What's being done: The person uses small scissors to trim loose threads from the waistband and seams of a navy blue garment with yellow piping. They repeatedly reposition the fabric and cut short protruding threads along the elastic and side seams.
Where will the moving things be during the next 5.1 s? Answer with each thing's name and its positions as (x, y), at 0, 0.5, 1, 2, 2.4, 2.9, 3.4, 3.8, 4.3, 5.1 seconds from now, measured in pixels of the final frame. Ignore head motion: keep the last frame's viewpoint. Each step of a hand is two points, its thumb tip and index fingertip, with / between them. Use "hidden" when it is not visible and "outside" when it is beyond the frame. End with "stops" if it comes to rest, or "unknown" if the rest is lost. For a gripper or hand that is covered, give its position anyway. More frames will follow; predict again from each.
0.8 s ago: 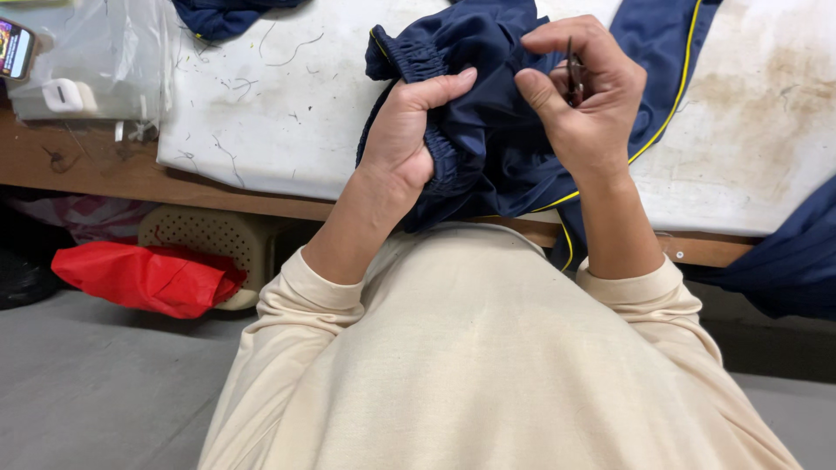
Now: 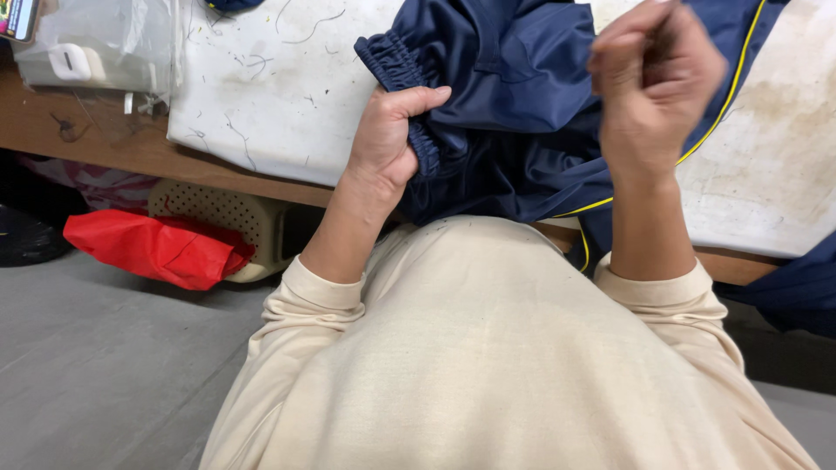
navy track pants with yellow piping: (516, 104) (495, 125) (491, 124) (504, 123) (497, 135) (510, 127) (514, 119) (506, 148) (498, 132) (497, 140)
small thread snips: (656, 47) (532, 87) (528, 95) (632, 115) (532, 117) (571, 89) (579, 39) (541, 118) (578, 61) (522, 92)
left hand: (441, 91)/(447, 71) (434, 102)/(442, 100) (438, 111)/(441, 92) (445, 137)/(451, 98) (442, 132)/(450, 98) (442, 151)/(454, 104) (456, 106)/(468, 89) (466, 143)/(464, 123) (430, 121)/(389, 72) (459, 89)/(447, 56)
right hand: (606, 34)/(612, 44) (512, 87)/(542, 91) (504, 90)/(534, 98) (556, 119)/(562, 124) (503, 122)/(535, 120) (549, 83)/(560, 97) (537, 47)/(541, 45) (506, 94)/(511, 81) (548, 91)/(548, 116) (518, 99)/(528, 73)

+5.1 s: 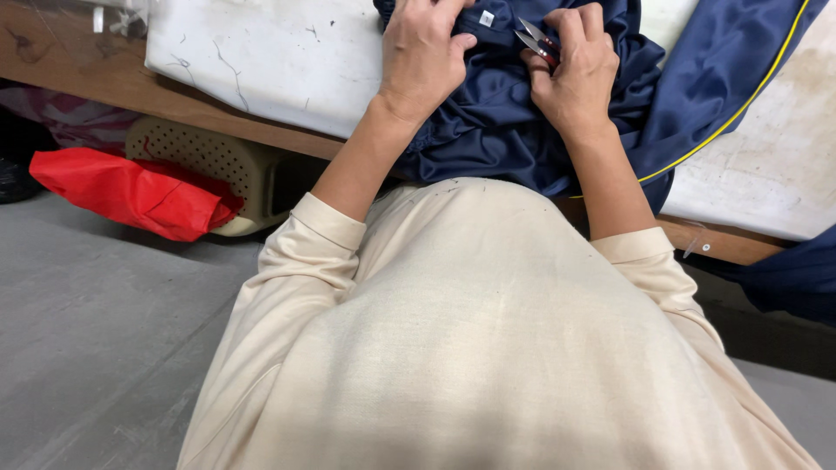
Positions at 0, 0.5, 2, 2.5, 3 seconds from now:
navy track pants with yellow piping: (509, 98) (510, 94) (502, 101) (543, 89) outside
small thread snips: (542, 46) (570, 28) hidden hidden (535, 94)
left hand: (475, 37)/outside outside/(455, 14) outside/(445, 3) (420, 71)/outside outside
right hand: (536, 54)/(550, 24) (536, 15)/(554, 16) (497, 7)/(508, 15) (760, 4)/outside (544, 109)/(536, 98)

